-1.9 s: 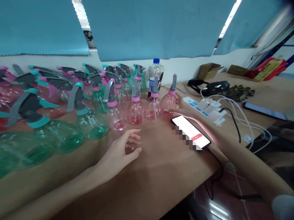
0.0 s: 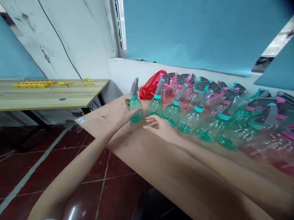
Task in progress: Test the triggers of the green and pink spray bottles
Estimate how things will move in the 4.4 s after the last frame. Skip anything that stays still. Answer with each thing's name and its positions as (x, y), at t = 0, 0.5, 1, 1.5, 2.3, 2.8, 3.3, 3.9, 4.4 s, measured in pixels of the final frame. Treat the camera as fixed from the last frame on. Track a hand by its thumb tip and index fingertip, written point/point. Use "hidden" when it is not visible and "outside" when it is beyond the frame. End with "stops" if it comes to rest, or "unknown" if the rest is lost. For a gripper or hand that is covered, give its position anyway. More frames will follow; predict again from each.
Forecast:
green spray bottle: (135, 105) (168, 133) (221, 150) (243, 147) (248, 145) (247, 144) (248, 145) (245, 144) (249, 143)
left hand: (142, 108)/(132, 102) (180, 147)/(164, 127) (262, 149)/(246, 121) (261, 140)/(270, 133) (265, 141)/(275, 136) (266, 143)/(280, 132) (265, 144)/(282, 132) (260, 140)/(281, 133) (263, 141)/(273, 137)
right hand: (144, 128)/(145, 120) (164, 156)/(170, 124) (212, 175)/(214, 140) (242, 185)/(241, 152) (253, 188)/(245, 158) (253, 184)/(242, 157) (255, 183)/(243, 158) (255, 182)/(243, 159) unknown

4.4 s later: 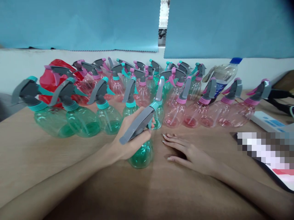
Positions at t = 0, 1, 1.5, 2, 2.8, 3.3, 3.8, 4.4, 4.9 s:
left hand: (149, 134)/(152, 127) (153, 130)/(159, 117) (153, 129)/(158, 120) (153, 130)/(158, 121) (151, 133)/(161, 124) (150, 133)/(159, 115) (152, 132)/(161, 113) stops

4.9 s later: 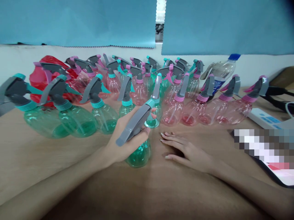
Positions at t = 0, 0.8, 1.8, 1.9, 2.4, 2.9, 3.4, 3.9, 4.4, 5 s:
green spray bottle: (137, 141) (137, 142) (137, 142) (137, 142) (137, 142) (136, 142) (137, 143) (137, 142) (138, 142) (136, 147)
left hand: (149, 130)/(156, 114) (147, 133)/(156, 118) (148, 132)/(154, 117) (148, 131)/(155, 117) (148, 131)/(154, 120) (147, 130)/(147, 126) (150, 133)/(155, 117) (147, 131)/(155, 115) (153, 132)/(154, 113) (150, 153)/(139, 117)

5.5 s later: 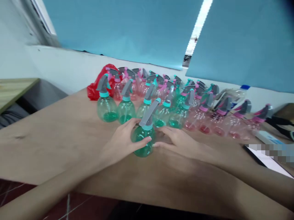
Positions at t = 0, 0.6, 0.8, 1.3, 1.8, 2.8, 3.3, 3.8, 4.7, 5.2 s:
green spray bottle: (144, 134) (66, 120) (69, 113) (83, 108) (82, 107) (81, 102) stops
green spray bottle: (106, 104) (106, 104) (106, 104) (105, 107) (103, 108) (111, 138) (154, 142) (164, 134) (168, 130) (167, 131)
left hand: (150, 138)/(144, 123) (66, 119)/(64, 109) (69, 112)/(66, 103) (82, 105)/(79, 96) (81, 105)/(78, 97) (124, 126)/(117, 107) (165, 131)/(167, 119) (174, 124)/(178, 120) (179, 123)/(183, 111) unknown
right hand: (155, 145)/(153, 130) (96, 113)/(109, 99) (95, 109)/(110, 97) (94, 107)/(103, 99) (94, 108)/(101, 102) (112, 142)/(111, 129) (155, 157)/(158, 139) (186, 155)/(181, 142) (184, 154)/(177, 134) unknown

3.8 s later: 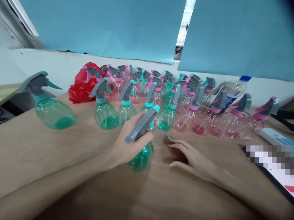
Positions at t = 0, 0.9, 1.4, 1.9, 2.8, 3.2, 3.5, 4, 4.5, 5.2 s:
green spray bottle: (140, 144) (146, 138) stops
left hand: (150, 132)/(155, 127) (158, 130)/(164, 114) unknown
right hand: (172, 164)/(169, 148) (171, 163)/(164, 140) unknown

